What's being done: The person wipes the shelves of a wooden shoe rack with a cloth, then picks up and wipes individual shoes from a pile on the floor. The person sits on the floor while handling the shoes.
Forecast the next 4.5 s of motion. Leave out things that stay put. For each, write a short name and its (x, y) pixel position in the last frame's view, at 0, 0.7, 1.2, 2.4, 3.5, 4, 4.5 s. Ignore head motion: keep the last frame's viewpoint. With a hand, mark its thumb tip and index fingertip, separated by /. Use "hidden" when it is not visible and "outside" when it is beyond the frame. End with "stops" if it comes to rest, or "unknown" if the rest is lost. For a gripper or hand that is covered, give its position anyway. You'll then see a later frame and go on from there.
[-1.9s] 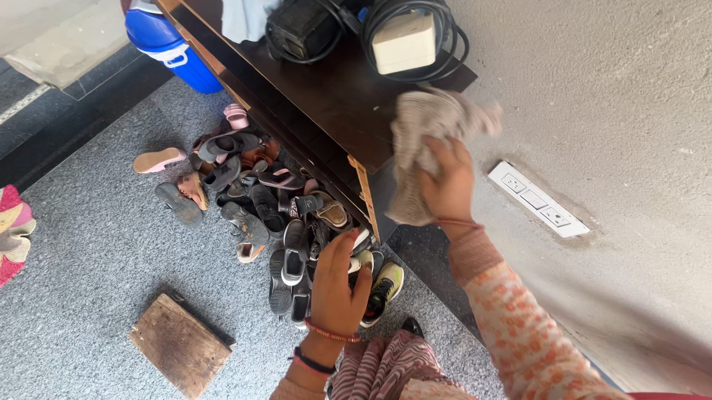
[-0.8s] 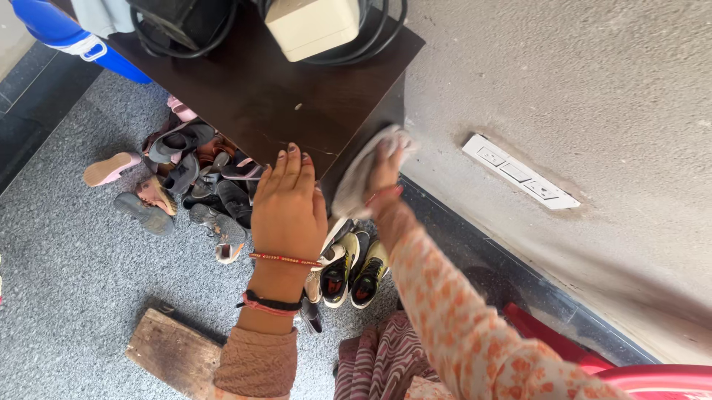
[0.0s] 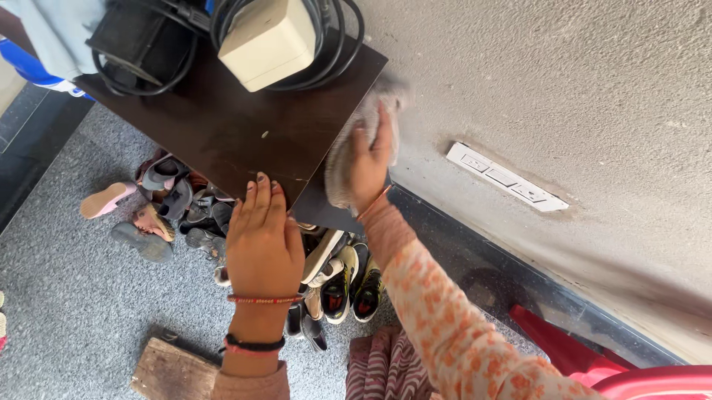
beige knitted cloth: (358, 142) (366, 126) (348, 193) (364, 187) (350, 165) (370, 196) (354, 188)
left hand: (286, 217)/(274, 185) (289, 203)/(278, 170) (282, 190)/(278, 163) (292, 261)/(298, 241) (303, 262)/(309, 244) (298, 263)/(303, 247) (296, 264)/(303, 248)
right hand: (359, 129)/(379, 101) (332, 161)/(353, 128) (351, 184)/(365, 169) (352, 196)/(366, 178) (332, 189)/(346, 168) (368, 190)/(376, 183) (335, 212)/(350, 196)

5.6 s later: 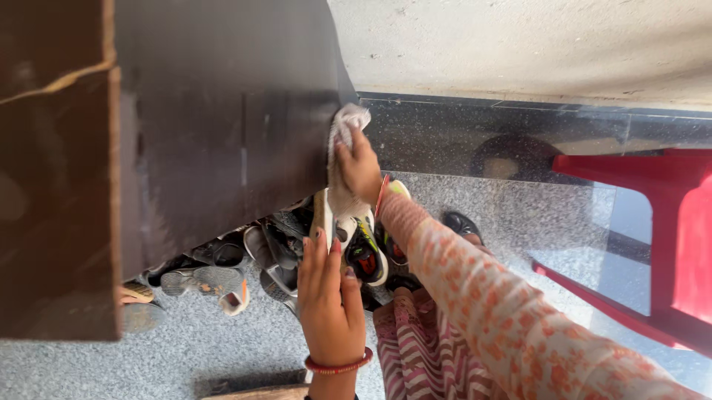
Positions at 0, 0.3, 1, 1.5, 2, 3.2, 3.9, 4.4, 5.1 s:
beige knitted cloth: (343, 150) (328, 101) (342, 107) (349, 137) (349, 133) (352, 100) (351, 109) (359, 133) (354, 179)
left hand: (345, 276)/(337, 240) (364, 233)/(343, 195) (350, 193)/(342, 177) (356, 199)/(347, 183) (350, 213)/(333, 195) (352, 211)/(339, 193) (350, 206)/(337, 187) (347, 202)/(336, 182) (323, 227)/(311, 206)
right hand: (338, 143)/(349, 120) (321, 144)/(324, 104) (343, 102)/(346, 87) (341, 134)/(345, 120) (329, 159)/(338, 136) (348, 91)/(352, 78) (344, 115)/(349, 99) (352, 124)/(354, 117) (336, 189)/(349, 169)

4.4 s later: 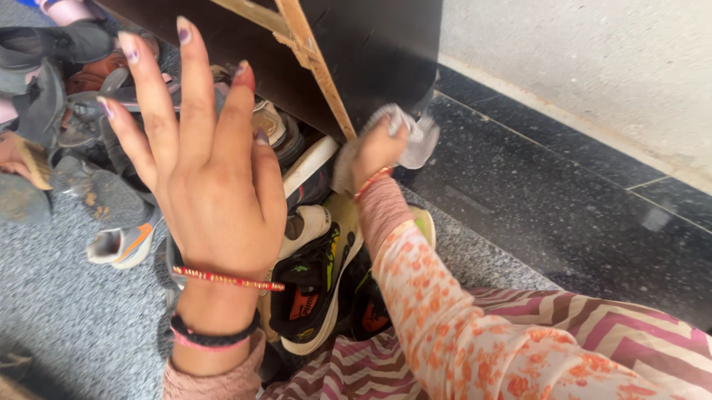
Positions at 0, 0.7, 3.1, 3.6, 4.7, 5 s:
beige knitted cloth: (392, 139) (330, 155) hidden outside outside hidden
left hand: (258, 145)/(249, 78) (170, 170)/(157, 98) unknown
right hand: (386, 116)/(394, 115) (285, 152)/(329, 131) unknown

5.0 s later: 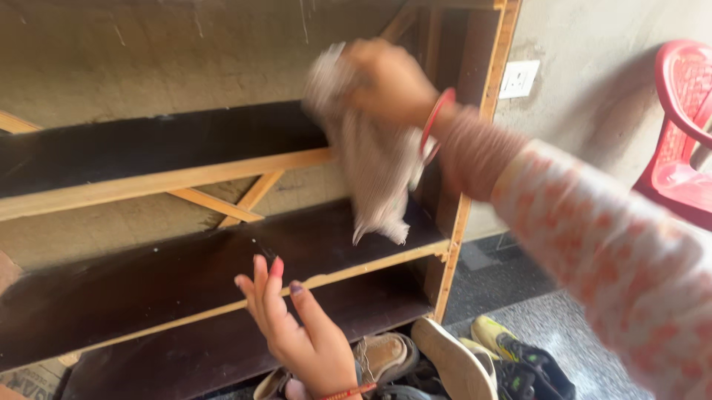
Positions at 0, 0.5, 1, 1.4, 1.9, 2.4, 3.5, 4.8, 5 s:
beige knitted cloth: (367, 139) (415, 145) (508, 150) (431, 104) (414, 108) (365, 118) (368, 114) (208, 149) (250, 140)
left hand: (296, 290)/(277, 265) (347, 258)/(331, 230) (465, 228)/(450, 196) (494, 181)/(477, 146) (465, 120)/(435, 76) (393, 122)/(364, 97) (396, 116)/(399, 99) (301, 130)/(283, 114) (338, 135)/(321, 117)
right hand: (347, 102)/(343, 62) (404, 139)/(406, 98) (504, 138)/(478, 110) (427, 94)/(442, 54) (474, 55)/(526, 8) (455, 93)/(467, 47) (454, 94)/(461, 52) (453, 96)/(462, 57) (450, 97)/(459, 58)

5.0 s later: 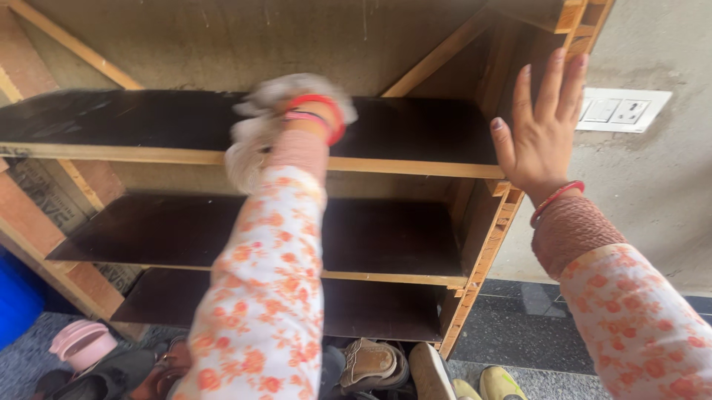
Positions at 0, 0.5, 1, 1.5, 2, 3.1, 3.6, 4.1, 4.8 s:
beige knitted cloth: (278, 117) (288, 105) (384, 103) (289, 107) (270, 103) (204, 124) (354, 126) (180, 120) (119, 111)
left hand: (370, 130)/(360, 106) (325, 116)/(303, 99) (426, 133)/(415, 114) (331, 112)/(313, 103) (358, 122)/(348, 112) (268, 149)/(263, 113) (346, 143)/(352, 126) (235, 133)/(232, 118) (185, 113)/(183, 112)
right hand: (496, 119)/(527, 70) (500, 120)/(529, 72) (494, 122)/(524, 74) (495, 121)/(525, 72) (496, 119)/(526, 74) (501, 127)/(530, 84) (500, 123)/(528, 81) (326, 158)/(325, 99) (317, 159)/(323, 104)

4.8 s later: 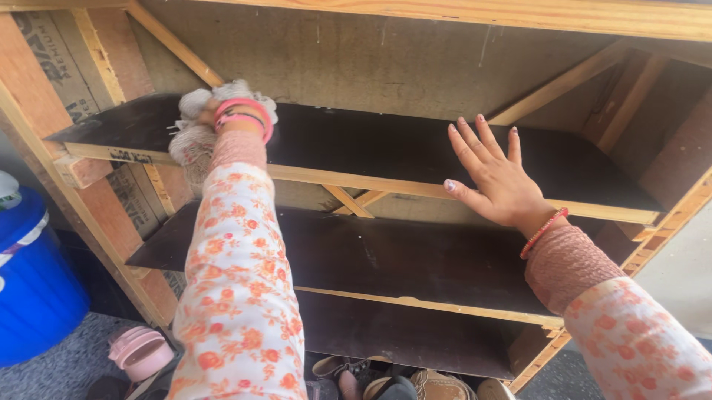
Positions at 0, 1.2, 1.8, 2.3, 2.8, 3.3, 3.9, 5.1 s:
beige knitted cloth: (217, 120) (208, 112) (109, 115) (280, 115) (110, 99) (286, 119) (142, 119) (487, 170)
left hand: (278, 125)/(273, 124) (241, 125)/(243, 114) (141, 123)/(127, 124) (264, 135)/(276, 116) (180, 113)/(168, 115) (301, 148)/(306, 144) (193, 141)/(181, 138) (492, 195)/(504, 174)
right hand: (449, 185)/(456, 128) (448, 190)/(449, 130) (440, 189)/(440, 130) (445, 193)/(445, 135) (441, 194)/(443, 135) (443, 189)/(445, 130) (442, 182)/(447, 126) (583, 313)/(578, 272)

